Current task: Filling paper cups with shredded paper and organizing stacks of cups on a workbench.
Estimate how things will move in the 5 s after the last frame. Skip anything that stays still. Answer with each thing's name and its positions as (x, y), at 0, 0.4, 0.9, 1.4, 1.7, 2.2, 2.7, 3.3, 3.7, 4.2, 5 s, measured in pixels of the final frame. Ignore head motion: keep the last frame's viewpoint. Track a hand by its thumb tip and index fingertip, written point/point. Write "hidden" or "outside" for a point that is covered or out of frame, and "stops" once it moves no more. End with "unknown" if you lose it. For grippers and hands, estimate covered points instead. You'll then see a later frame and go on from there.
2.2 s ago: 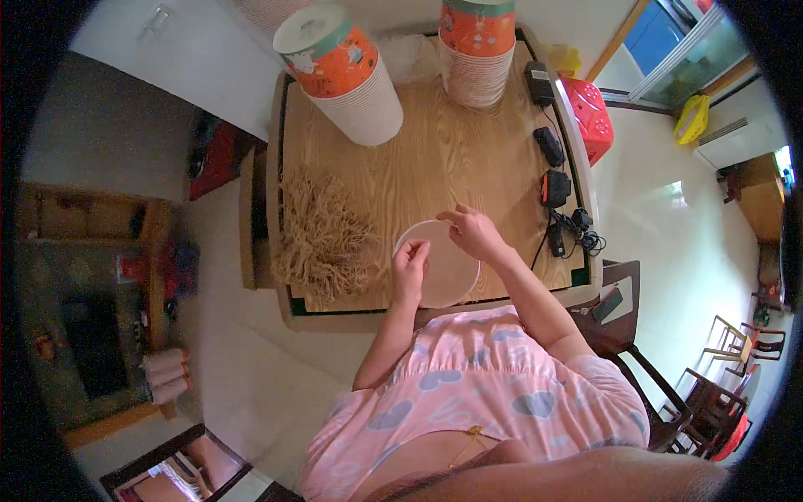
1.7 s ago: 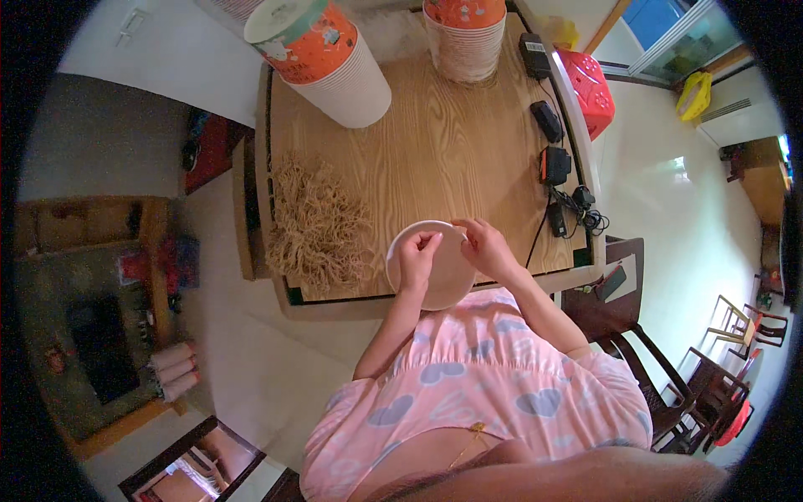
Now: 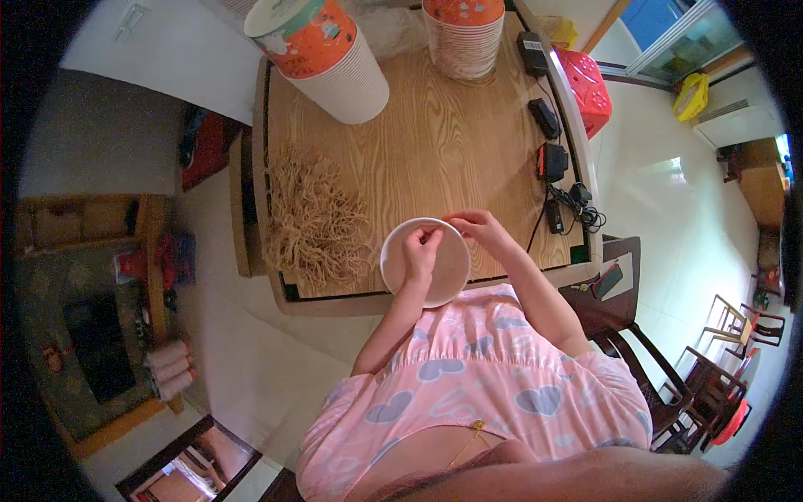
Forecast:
orange paper cup with white interior: (427, 264) (427, 263) (426, 263) (432, 264) (448, 264) (451, 263) (454, 260) (460, 253) (471, 254) (466, 256) (465, 256)
piece of brown twine: (444, 227) (443, 226) (444, 225) (440, 221) (445, 216) (445, 206) (447, 208) (452, 201) (451, 204) stops
left hand: (439, 231)/(439, 228) (437, 231)/(437, 228) (438, 228)/(438, 227) (430, 229)/(430, 214) (440, 218)/(437, 217) (447, 213)/(441, 208) (444, 206)/(442, 206) (449, 201)/(448, 201) (452, 204)/(454, 207) (448, 197)/(449, 202) (444, 195)/(442, 200)
right hand: (455, 220)/(447, 220) (451, 219)/(444, 219) (449, 221)/(443, 223) (449, 215)/(451, 214) (452, 206)/(455, 206) (450, 209)/(452, 202) (451, 219)/(452, 214) (460, 202)/(461, 198) (460, 206)/(461, 202) (456, 212)/(459, 209) (452, 211)/(456, 208)

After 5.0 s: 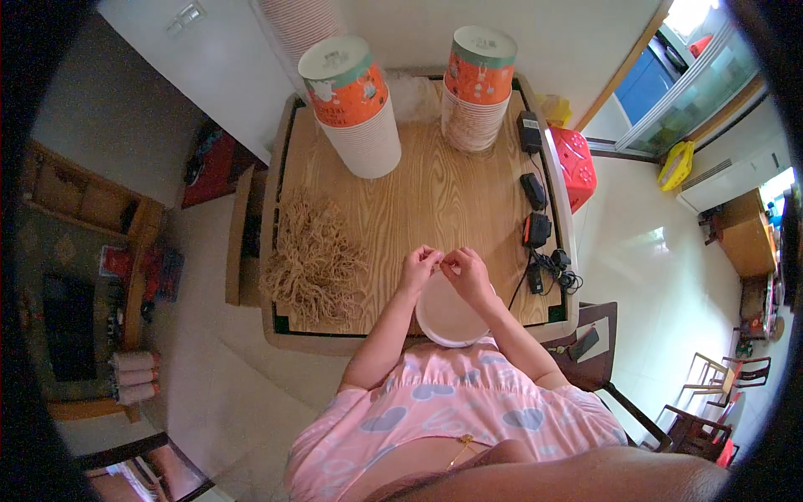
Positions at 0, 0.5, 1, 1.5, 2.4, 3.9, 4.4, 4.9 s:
left hand: (440, 253)/(438, 256) (440, 254)/(438, 258) (437, 257)/(439, 260) (438, 256)/(437, 258) (438, 254)/(438, 256) (449, 255)/(447, 258) (451, 260)/(449, 261) (452, 265)/(450, 265)

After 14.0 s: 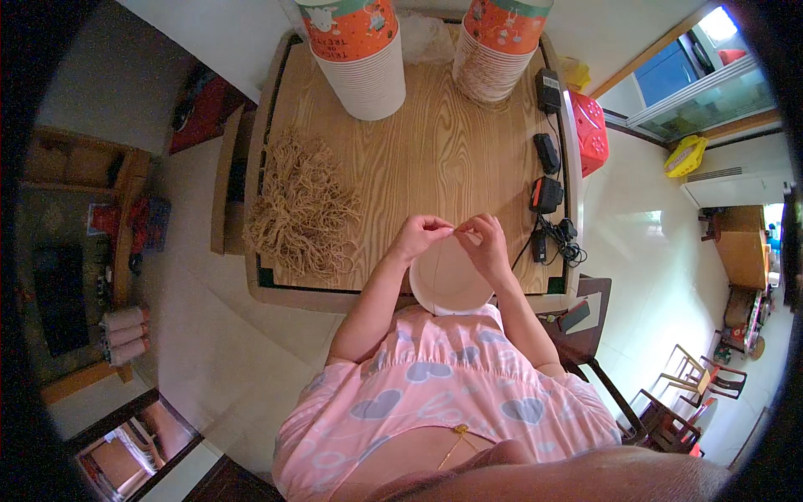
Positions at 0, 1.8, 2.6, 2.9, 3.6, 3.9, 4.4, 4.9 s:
left hand: (450, 233)/(450, 231) (448, 220)/(448, 218) (441, 217)/(440, 216) (450, 224)/(451, 213) (452, 224)/(450, 219) (448, 214)/(446, 211) (443, 211)/(442, 204) (452, 214)/(452, 208)
right hand: (461, 235)/(464, 232) (455, 218)/(457, 214) (455, 226)/(458, 224) (458, 224)/(463, 219) (459, 223)/(463, 217) (457, 225)/(458, 221) (457, 221)/(460, 221) (459, 219)/(464, 217)

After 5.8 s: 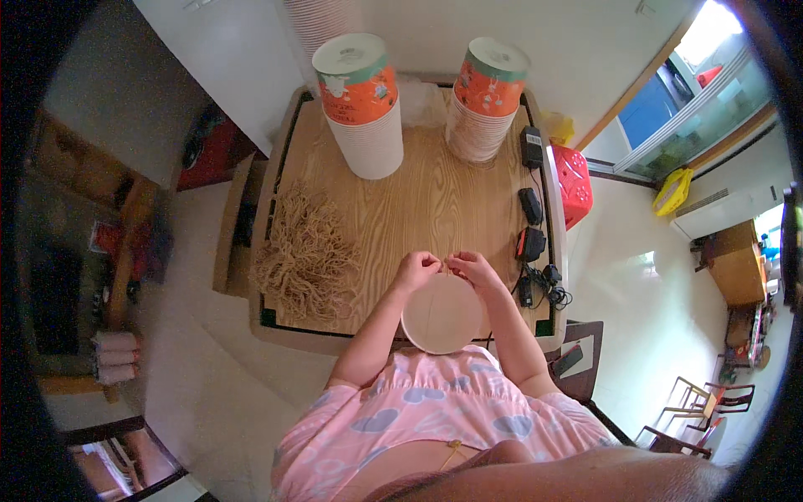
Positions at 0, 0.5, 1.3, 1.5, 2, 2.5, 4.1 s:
piece of brown twine: (443, 266) (427, 276) (438, 278) (441, 278) (435, 283) stops
left hand: (439, 264)/(437, 265) (417, 264)/(418, 265) (426, 275)/(424, 271) (435, 273)/(433, 272) (433, 280)/(431, 283) stops
right hand: (449, 259)/(449, 263) (444, 278)/(445, 279) (451, 284)/(452, 280) (448, 285)/(450, 279) (444, 290)/(445, 280) stops

